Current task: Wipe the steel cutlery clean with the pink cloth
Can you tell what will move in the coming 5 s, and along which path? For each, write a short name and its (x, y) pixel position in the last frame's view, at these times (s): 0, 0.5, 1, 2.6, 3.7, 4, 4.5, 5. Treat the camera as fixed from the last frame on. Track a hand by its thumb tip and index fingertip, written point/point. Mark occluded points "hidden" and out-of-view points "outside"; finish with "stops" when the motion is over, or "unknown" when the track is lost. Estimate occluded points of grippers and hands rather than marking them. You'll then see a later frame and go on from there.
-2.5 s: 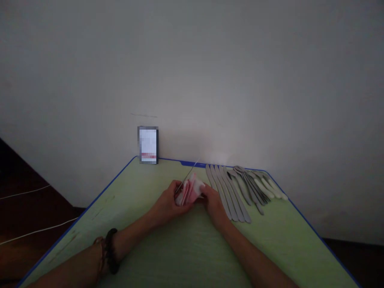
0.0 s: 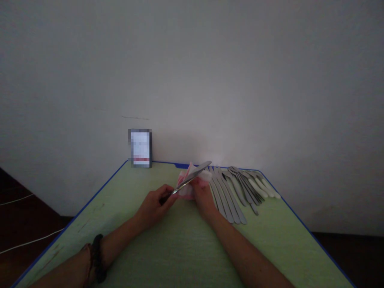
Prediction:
steel table knife: (187, 181) (183, 180) (181, 175) (195, 180) (194, 175) stops
pink and white cloth: (192, 181) (192, 182) (187, 177) hidden (188, 179) (188, 179) (189, 178) (184, 182)
left hand: (177, 193)/(175, 197) (178, 192)/(176, 195) (173, 192)/(174, 192) (179, 207)/(178, 214) (179, 203)/(170, 214) (180, 205)/(171, 214) (179, 202)/(172, 212) (180, 205)/(172, 214)
right hand: (190, 175)/(184, 177) (192, 177)/(188, 178) (201, 174)/(192, 177) unknown

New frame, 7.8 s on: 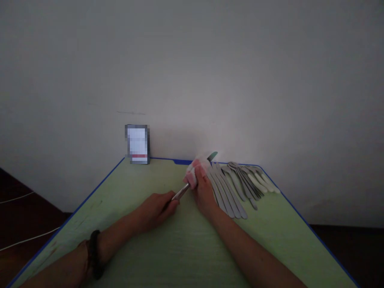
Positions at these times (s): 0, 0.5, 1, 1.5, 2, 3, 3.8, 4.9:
left hand: (177, 203)/(172, 211) (176, 210)/(167, 215) (178, 200)/(170, 208) (177, 210)/(166, 214) (180, 216)/(169, 215) (176, 212)/(171, 216) (178, 211)/(172, 214) (179, 205)/(173, 212)

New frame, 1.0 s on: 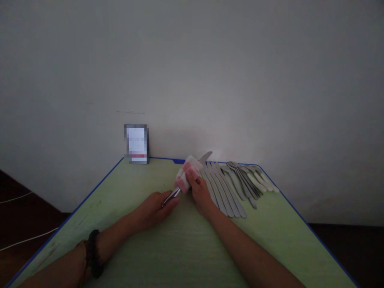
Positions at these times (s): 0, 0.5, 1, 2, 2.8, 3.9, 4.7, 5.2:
steel table knife: (187, 179) (186, 183) (186, 184) (186, 184) (187, 183) (188, 181) (193, 174) (194, 174)
left hand: (177, 200)/(169, 208) (176, 209)/(165, 214) (180, 215)/(169, 215) (176, 212)/(170, 215) (178, 210)/(171, 214) (178, 205)/(172, 212) (178, 204)/(170, 215) (178, 199)/(169, 213)

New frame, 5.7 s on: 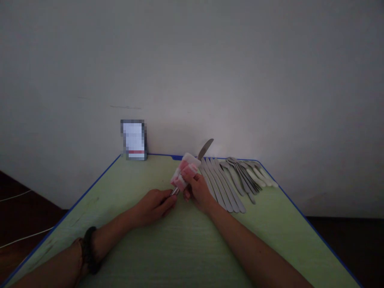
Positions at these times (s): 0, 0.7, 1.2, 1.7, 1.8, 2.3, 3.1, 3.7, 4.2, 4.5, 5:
left hand: (177, 197)/(168, 210) (177, 197)/(169, 209) (176, 200)/(168, 209) (177, 204)/(169, 209) (177, 205)/(169, 210) (177, 195)/(169, 209) (177, 198)/(168, 207) stops
right hand: (181, 172)/(182, 182) (185, 174)/(184, 181) (191, 166)/(182, 181) (188, 170)/(181, 181) (180, 175)/(181, 183) (183, 174)/(181, 181) (198, 163)/(181, 167) (184, 168)/(178, 173) (179, 174)/(177, 172) stops

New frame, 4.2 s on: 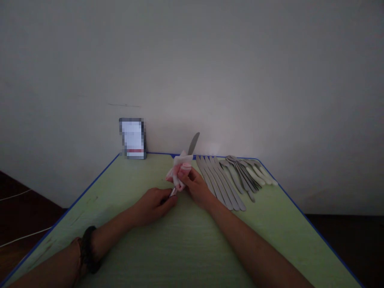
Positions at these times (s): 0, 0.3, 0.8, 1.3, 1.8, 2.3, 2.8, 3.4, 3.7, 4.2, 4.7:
steel table knife: (184, 166) (184, 167) (183, 167) (188, 166) (189, 149) (193, 155) (184, 155) (199, 159) (189, 156) (203, 162) (191, 159)
pink and white cloth: (179, 170) (179, 170) (179, 170) (183, 165) (188, 141) (199, 131) (179, 145) (218, 123) (187, 141) (219, 125) (191, 140)
left hand: (177, 198)/(168, 207) (177, 198)/(167, 207) (177, 198)/(168, 207) (175, 188)/(168, 205) (167, 172)/(167, 191) (171, 178)/(168, 195) (167, 176)/(165, 194) (170, 175)/(169, 194) (176, 178)/(175, 193) (178, 184)/(176, 199) (181, 181)/(179, 197)
right hand: (179, 172)/(177, 170) (178, 173)/(176, 170) (179, 170)/(176, 173) (193, 162)/(184, 166) (192, 136)/(185, 144) (208, 127)/(203, 133) (181, 141)/(176, 147) (222, 118)/(207, 126) (190, 136)/(183, 151) (222, 120)/(208, 128) (193, 135)/(184, 149)

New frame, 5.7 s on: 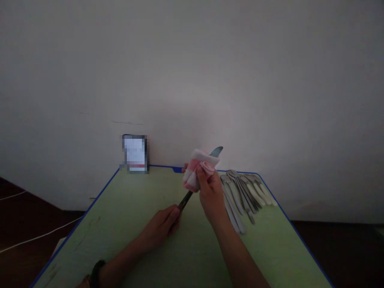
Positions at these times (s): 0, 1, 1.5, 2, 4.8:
steel table knife: (196, 183) (196, 184) (202, 191) (196, 186) (184, 174)
pink and white cloth: (199, 169) (200, 170) (219, 166) (203, 168) (175, 184)
left hand: (180, 207)/(176, 225) (179, 210)/(175, 225) (180, 215)/(177, 227) (179, 211)/(176, 223) (171, 206)/(173, 215)
right hand: (198, 165)/(193, 162) (204, 165)/(189, 175) (226, 161)/(203, 166) (206, 163)/(193, 172) (179, 178)/(169, 195)

